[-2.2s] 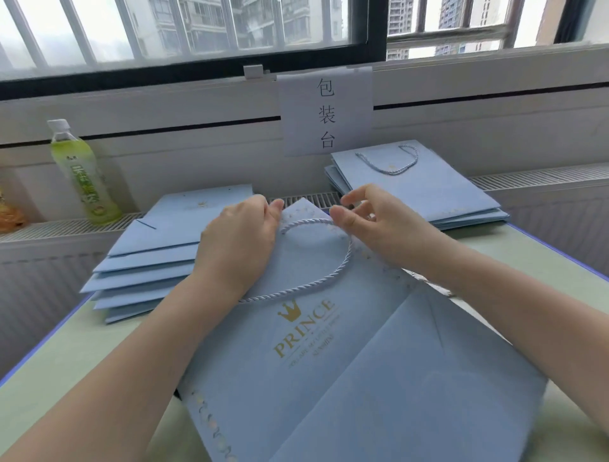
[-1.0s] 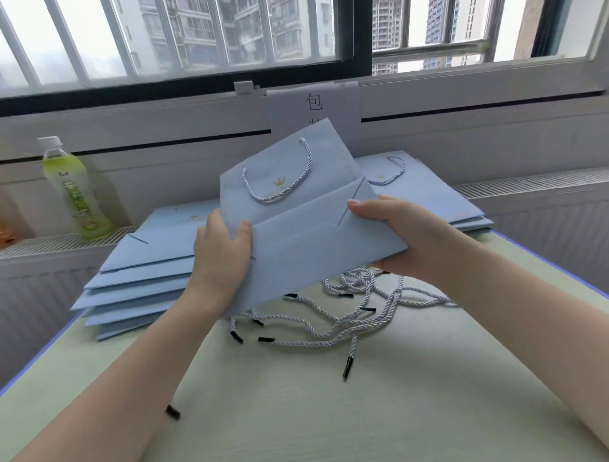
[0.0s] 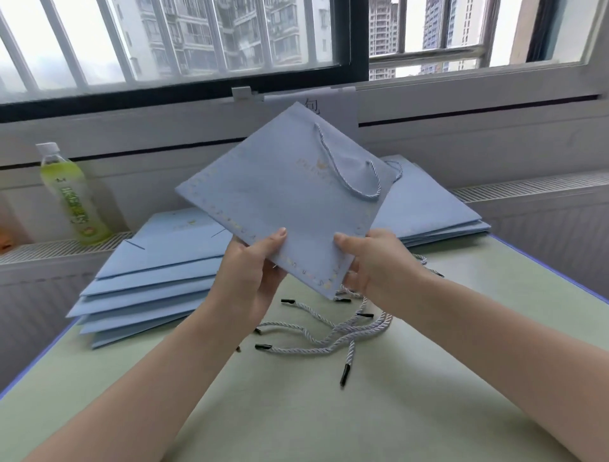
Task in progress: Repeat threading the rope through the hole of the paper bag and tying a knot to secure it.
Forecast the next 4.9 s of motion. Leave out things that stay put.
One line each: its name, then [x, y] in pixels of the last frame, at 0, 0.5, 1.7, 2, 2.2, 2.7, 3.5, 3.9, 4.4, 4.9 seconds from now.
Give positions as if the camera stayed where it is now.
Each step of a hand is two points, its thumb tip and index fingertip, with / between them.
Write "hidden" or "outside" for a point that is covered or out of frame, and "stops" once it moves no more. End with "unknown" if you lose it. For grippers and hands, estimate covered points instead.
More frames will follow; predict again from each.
light blue paper bag: [293, 195] [313, 188] [393, 193] [390, 198] stops
light blue paper bag: [171, 242] [171, 242] [171, 242] [171, 242] [171, 242] [171, 242] [171, 240] [171, 225] [269, 260] [315, 263]
twisted silver rope with black tips: hidden hidden hidden hidden [326, 265] [308, 258] [274, 289] [279, 280] hidden hidden
left hand: [284, 226]/[285, 205] [267, 229]/[269, 229] [257, 260]/[252, 241] [250, 261]/[227, 246] [250, 259]/[225, 253] [244, 254]/[222, 249] [234, 242]/[224, 251] [211, 207]/[206, 221] [346, 247]/[332, 264] [230, 213]/[242, 219]
right hand: [333, 234]/[326, 230] [327, 232]/[322, 209] [403, 229]/[400, 222] [316, 274]/[318, 260] [317, 285]/[313, 274] [318, 246]/[309, 246] [295, 301]/[272, 317] [310, 277]/[281, 279] [344, 250]/[343, 252] [373, 188]/[356, 210]

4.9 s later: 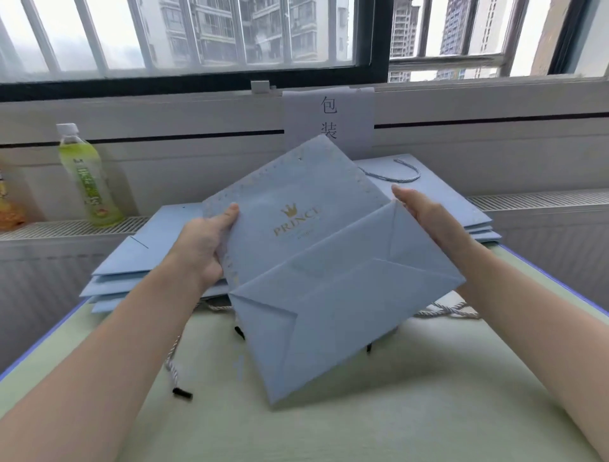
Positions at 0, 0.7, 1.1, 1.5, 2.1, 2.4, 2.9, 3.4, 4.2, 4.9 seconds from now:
light blue paper bag: [324, 262] [388, 372] [386, 383] [386, 383] [390, 384] [389, 382] [387, 386] [385, 386] [383, 376] [384, 373]
twisted silver rope with black tips: hidden [312, 252] [323, 258] [333, 240] [326, 270] [324, 269] [328, 267] [323, 269] [316, 259] [311, 257]
left hand: [240, 206]/[251, 213] [289, 240]/[276, 269] [327, 259]/[325, 264] [297, 243]/[311, 249] [302, 264]/[289, 271] [302, 254]/[289, 273] [313, 239]/[296, 270] [313, 246]/[298, 270] [305, 236]/[308, 265] [304, 237]/[308, 264]
right hand: [385, 191]/[366, 212] [322, 248]/[317, 244] [329, 247]/[322, 248] [354, 230]/[341, 231] [325, 261]/[322, 268] [310, 271]/[313, 273] [304, 263]/[303, 265] [302, 272]/[305, 262] [313, 253]/[311, 249] [307, 253]/[307, 251]

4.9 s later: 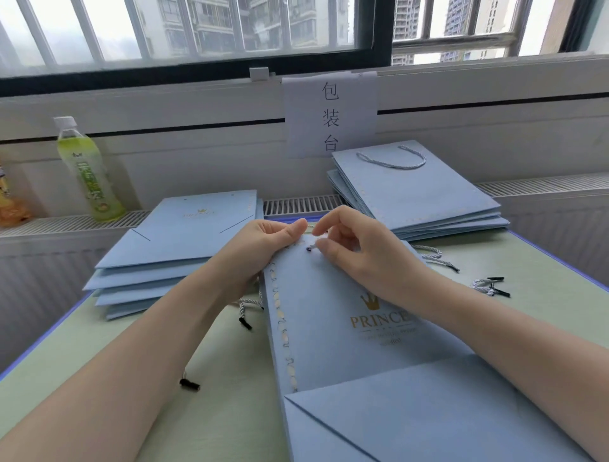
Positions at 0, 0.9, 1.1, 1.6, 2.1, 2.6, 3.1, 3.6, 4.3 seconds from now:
light blue paper bag: [395, 360] [403, 385] [403, 385] [403, 385] [379, 378] [377, 384] [380, 387] [382, 388] [391, 371]
twisted silver rope with black tips: [319, 245] [329, 219] [330, 228] [357, 237] [338, 274] [307, 305] [299, 305] [282, 299] [333, 259]
left hand: [310, 224]/[315, 252] [297, 234]/[269, 257] [338, 216]/[339, 229] [338, 266]/[344, 268] [311, 249]/[314, 258] [320, 265]/[314, 273] [308, 266]/[321, 270] [301, 279]/[323, 276] [320, 252]/[317, 259]
right hand: [315, 240]/[314, 239] [375, 180]/[365, 178] [334, 218]/[332, 217] [360, 207]/[373, 235] [342, 227]/[326, 236] [326, 257]/[325, 261] [316, 264]/[311, 266] [315, 258]/[305, 254] [375, 195]/[365, 191]

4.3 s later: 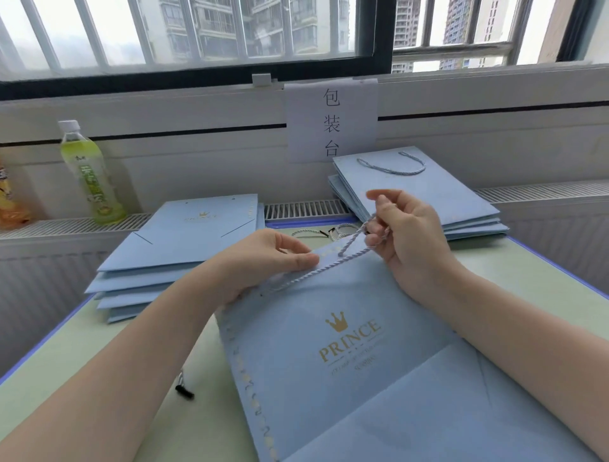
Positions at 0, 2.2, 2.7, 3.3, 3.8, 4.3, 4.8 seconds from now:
light blue paper bag: [390, 376] [314, 299] [350, 349] [366, 361] [400, 381] stops
twisted silver rope with black tips: hidden hidden hidden hidden [354, 210] [356, 192] [322, 252]
right hand: [374, 201]/[365, 196] [373, 200]/[358, 213] [378, 233]/[376, 244] [397, 258]/[404, 264] [362, 194]/[361, 191] [410, 164]/[407, 158] [344, 230]/[345, 253]

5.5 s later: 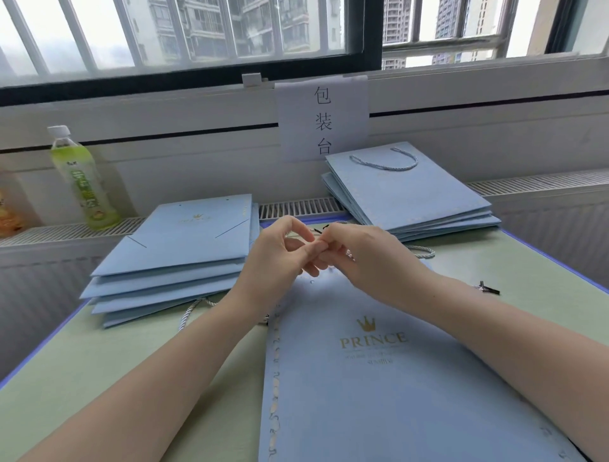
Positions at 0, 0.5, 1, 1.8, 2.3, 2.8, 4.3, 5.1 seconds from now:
light blue paper bag: [395, 376] [394, 378] [387, 384] [391, 373] [392, 377] [390, 376] [378, 375] [378, 375]
twisted silver rope with black tips: [328, 250] [325, 269] [320, 272] [317, 255] [319, 253] [335, 251] [278, 259] [346, 270]
left hand: [323, 240]/[312, 244] [309, 269]/[305, 275] [309, 249]/[296, 275] [307, 242]/[296, 256] [311, 245]/[295, 257] [308, 243]/[290, 257] [305, 203]/[283, 229] [328, 272]/[320, 264]
right hand: [318, 247]/[319, 249] [323, 256]/[315, 258] [319, 261]/[314, 264] [347, 246]/[326, 252] [318, 237]/[322, 248] [307, 258]/[305, 260] [324, 220]/[320, 219] [361, 213]/[335, 219]

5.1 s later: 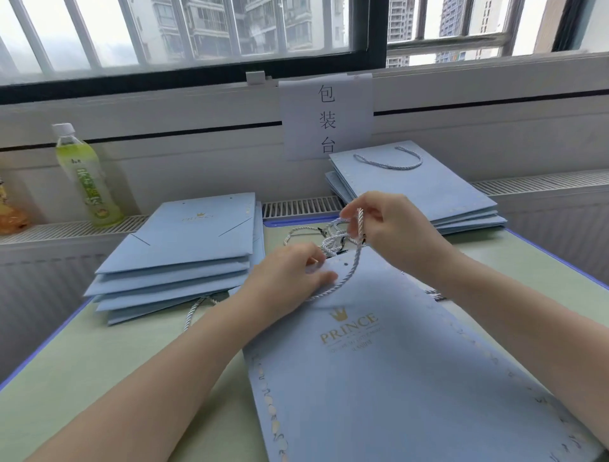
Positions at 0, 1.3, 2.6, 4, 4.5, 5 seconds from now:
light blue paper bag: [388, 371] [388, 371] [379, 390] [378, 397] [376, 395] [378, 391]
twisted silver rope with black tips: [352, 270] [326, 313] [315, 338] [313, 359] [309, 362] [309, 355]
left hand: [333, 271]/[325, 263] [335, 246]/[332, 255] [322, 257]/[316, 263] [302, 245]/[301, 256] [311, 230]/[299, 264] [307, 236]/[282, 258]
right hand: [367, 212]/[341, 218] [335, 227]/[334, 231] [311, 255]/[315, 257] [309, 262]/[303, 260] [306, 269]/[307, 259] [306, 274]/[316, 266]

